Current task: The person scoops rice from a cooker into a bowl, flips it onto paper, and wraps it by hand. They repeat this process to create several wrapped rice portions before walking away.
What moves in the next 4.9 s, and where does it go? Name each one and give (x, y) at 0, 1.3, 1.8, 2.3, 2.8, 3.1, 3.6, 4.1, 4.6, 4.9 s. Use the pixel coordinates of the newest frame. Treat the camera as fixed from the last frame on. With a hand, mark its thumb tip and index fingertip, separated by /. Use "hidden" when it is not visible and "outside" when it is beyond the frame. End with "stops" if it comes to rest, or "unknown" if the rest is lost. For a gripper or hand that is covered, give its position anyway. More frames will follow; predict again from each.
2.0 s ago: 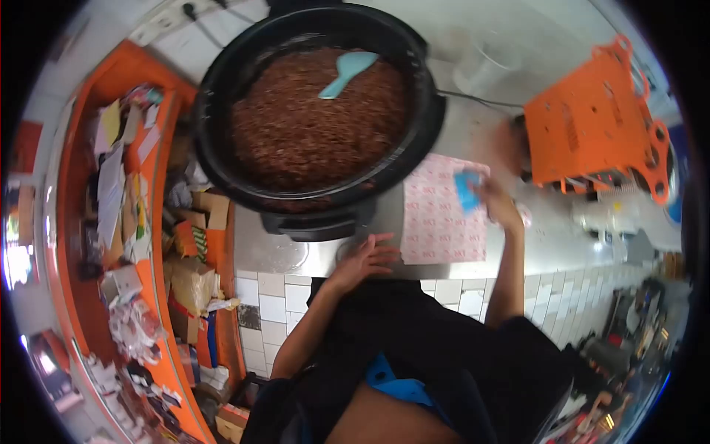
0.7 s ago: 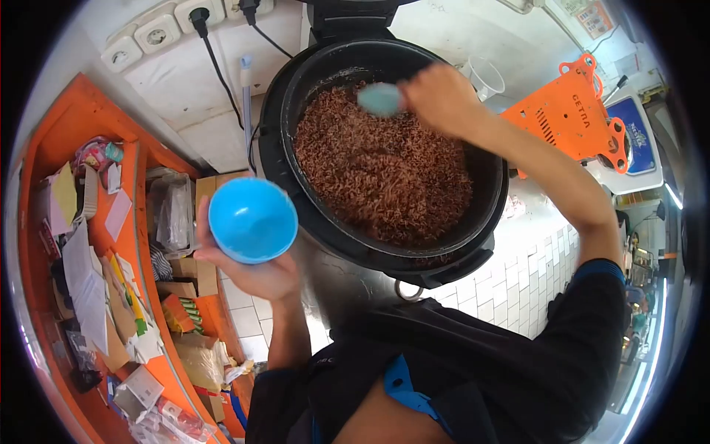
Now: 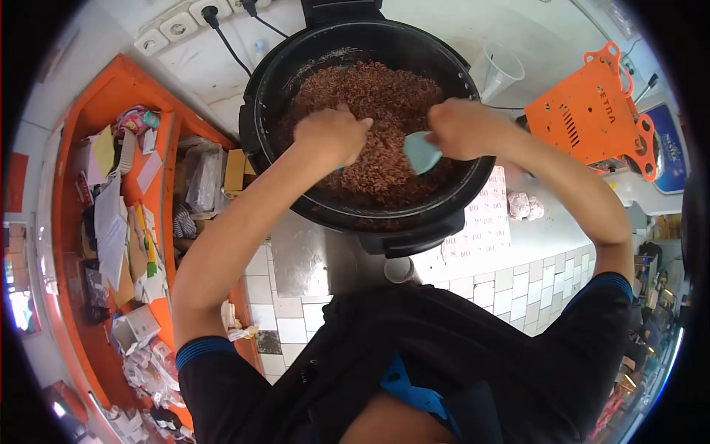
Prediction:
small blue bowl: (338, 169) (348, 83) (347, 92) (505, 233) (499, 171) (505, 159) stops
light teal rice paddle: (423, 150) (359, 79) (409, 80) (402, 97) stops
pink printed paper wrapper with rice portion: (479, 224) (479, 224) (479, 224) (479, 224) (479, 224) (484, 217) (474, 237) (478, 225) (482, 243) (478, 237)
left hand: (358, 120)/(343, 120) (323, 48)/(350, 53) (334, 77)/(372, 64) (467, 234)/(472, 216) (463, 248)/(469, 234) (466, 242)/(469, 241) (452, 241)/(445, 241) (484, 235)/(479, 221) (466, 248)/(469, 234) (469, 229)/(468, 220)
right hand: (431, 135)/(445, 130) (385, 110)/(400, 150) (434, 100)/(411, 95) (540, 229)/(520, 219) (504, 179)/(518, 164) (509, 219)/(514, 199) (499, 233)/(500, 239) (481, 209)/(477, 195) (497, 250)/(498, 237) (492, 224)/(496, 222)

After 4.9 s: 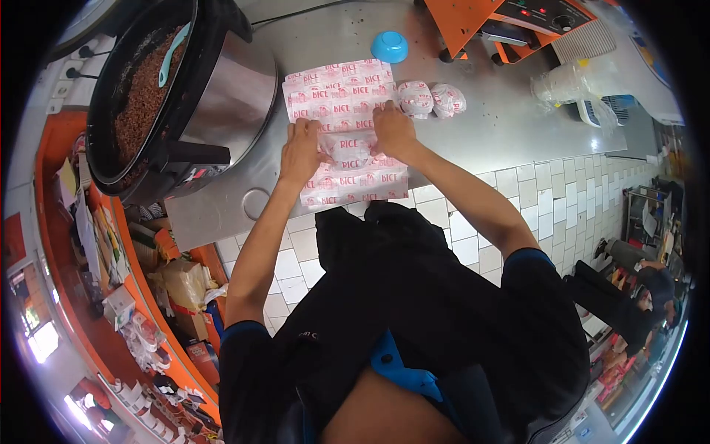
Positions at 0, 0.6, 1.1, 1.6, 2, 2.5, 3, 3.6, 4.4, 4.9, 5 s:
small blue bowl: (389, 47) (389, 47) (389, 47) (388, 40) (293, 235) (80, 194) (91, 162) (67, 168) (112, 99) stops
light teal rice paddle: (172, 52) (172, 52) (172, 52) (172, 52) (172, 52) (170, 17) (151, 85) (151, 95) (114, 82) (130, 63) (124, 58)
pink printed paper wrapper with rice portion: (349, 151) (392, 141) (496, 110) (483, 102) stops
left hand: (326, 143)/(319, 132) (394, 149)/(389, 140) (402, 133)/(386, 104) (356, 108)/(334, 78) (239, 203)/(289, 194) (65, 222)/(73, 193) (75, 191)/(86, 163) (51, 196)/(57, 183) (104, 71)/(118, 68) (91, 83)/(108, 71) (90, 87)/(108, 74)
right hand: (377, 131)/(383, 127) (388, 148)/(388, 139) (488, 113)/(505, 110) (384, 44)/(391, 21) (159, 65)/(173, 67) (181, 20)/(186, 18) (147, 73)/(153, 69) (140, 95)/(138, 95) (101, 118)/(109, 116) (121, 86)/(136, 74) (117, 61)/(143, 68)

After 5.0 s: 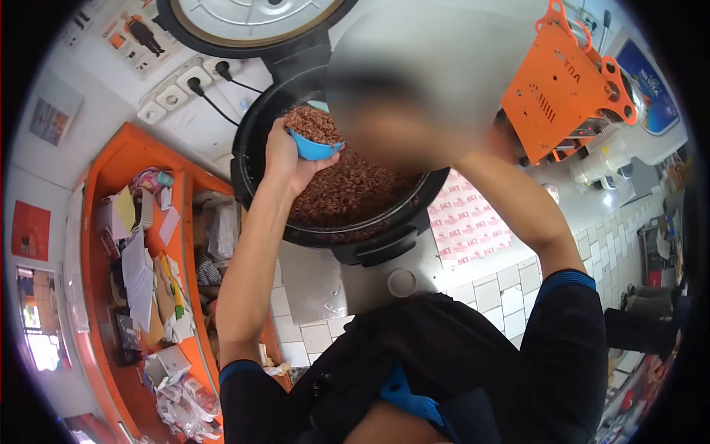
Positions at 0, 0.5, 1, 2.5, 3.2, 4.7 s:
small blue bowl: (314, 139) (295, 132) (296, 135) (446, 165) (468, 155) (466, 153)
light teal rice paddle: (318, 105) (303, 93) (312, 117) (355, 113) stops
left hand: (291, 114)/(321, 113) (269, 113)/(295, 109) (265, 117)/(294, 112) (385, 176)/(369, 154) (457, 250)/(456, 240) (457, 239)/(454, 232)
right hand: (354, 107)/(376, 131) (343, 108)/(362, 143) (333, 132)/(344, 144) (504, 160)/(453, 150) (471, 158)/(481, 140) (498, 218)/(498, 218)

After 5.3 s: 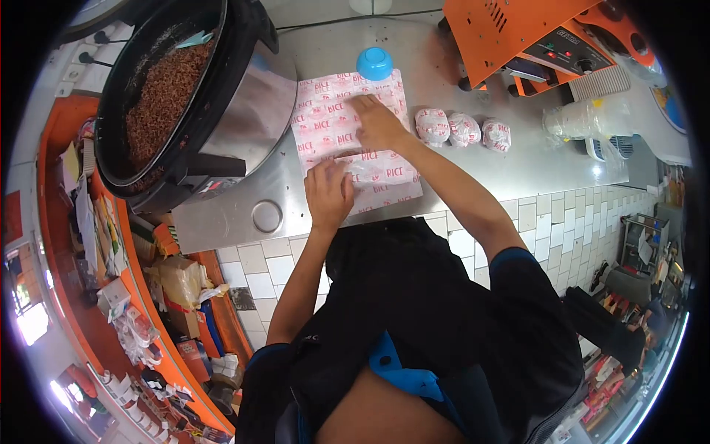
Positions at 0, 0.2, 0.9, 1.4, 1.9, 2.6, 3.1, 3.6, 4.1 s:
paper-wrapped rice portion: (432, 127) (432, 127) (432, 127) (432, 127) (432, 127) (439, 130) (444, 116) (440, 111) (440, 111)
paper-wrapped rice portion: (463, 130) (463, 130) (463, 130) (463, 130) (463, 130) (459, 128) (468, 114) stops
pink printed paper wrapper with rice portion: (496, 135) (496, 135) (496, 135) (496, 135) (496, 135) (496, 135) (496, 121) stops
pink printed paper wrapper with rice portion: (359, 161) (358, 160) (355, 170) (371, 157) (425, 195) (465, 170) (465, 170) (446, 144) hidden
left hand: (350, 174)/(343, 158) (346, 161)/(329, 140) (323, 176)/(320, 168) (356, 166)/(352, 164) (426, 185)/(421, 178) (434, 143)/(449, 116) (437, 131)/(450, 96) (386, 204)/(382, 186) (280, 238)/(288, 220)
right hand: (357, 118)/(354, 101) (353, 138)/(346, 127) (365, 163)/(370, 150) (368, 175)/(376, 178) (432, 218)/(438, 198) (467, 142)/(465, 115) (499, 130)/(509, 109) (438, 162)/(459, 133) (360, 56)/(381, 33)

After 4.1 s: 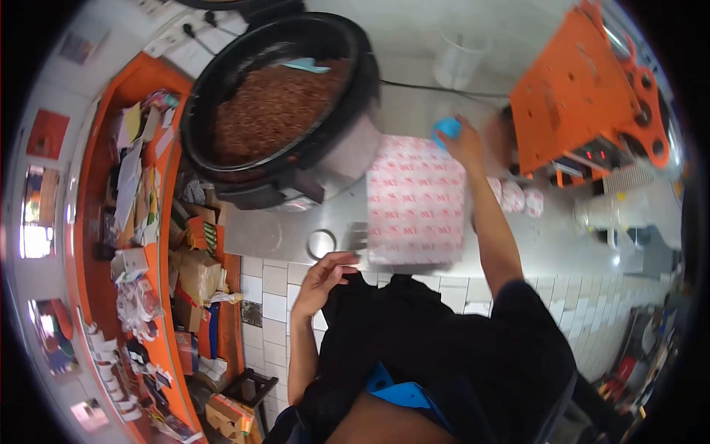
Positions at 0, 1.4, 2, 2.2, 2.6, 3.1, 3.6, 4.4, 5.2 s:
small blue bowl: (447, 131) (188, 140) (186, 139) (191, 140) (157, 113) (259, 93) (221, 77) (201, 78) (422, 217)
light teal rice paddle: (306, 65) (292, 85) (281, 87) (294, 56) (281, 101) (282, 87) (267, 68) (245, 58) (294, 80)
left hand: (343, 265)/(350, 252) (168, 149)/(192, 123) (168, 151)/(186, 121) (168, 159)/(183, 134) (150, 105)/(165, 91) (255, 62)/(264, 87) (210, 64)/(233, 65) (182, 62)/(208, 52) (363, 212)/(361, 197)
right hand: (437, 127)/(457, 110) (288, 85)/(303, 83) (271, 83)/(281, 74) (294, 47)/(291, 43) (273, 95)/(270, 94) (261, 110)/(272, 104) (255, 65)/(276, 81) (214, 74)/(235, 108) (460, 206)/(420, 187)

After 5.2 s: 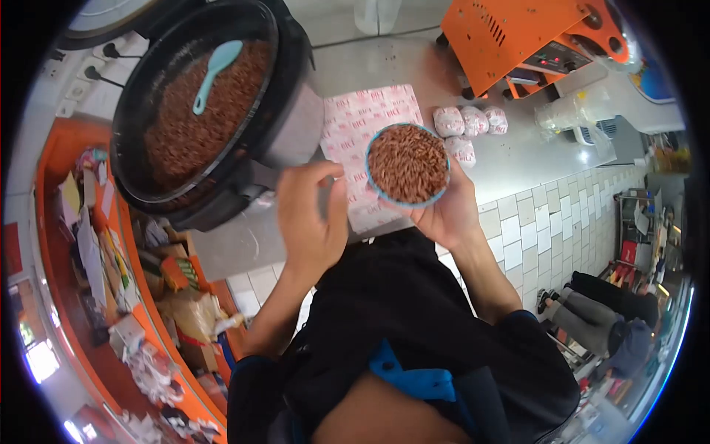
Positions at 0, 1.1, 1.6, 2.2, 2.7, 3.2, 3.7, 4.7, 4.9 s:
small blue bowl: (408, 165) (392, 77) stops
pink printed paper wrapper with rice portion: (366, 144) (384, 156) (383, 160) (392, 170) (390, 176) (391, 188) (389, 192) (433, 171) (457, 188)
left hand: (346, 181)/(338, 166) (362, 185)/(362, 180) (354, 190)/(346, 178) (362, 180)/(361, 180) (382, 189)/(378, 180) (380, 175)/(370, 157) (367, 217)/(366, 196) (435, 184)/(439, 181) (462, 172)/(453, 179)
right hand: (447, 141)/(396, 134) (427, 170)/(422, 160) (427, 177)/(423, 168) (422, 152)/(418, 156) (406, 137)/(410, 132) (388, 180)/(383, 177) (417, 201)/(410, 183) (437, 183)/(432, 167) (461, 197)/(462, 176)

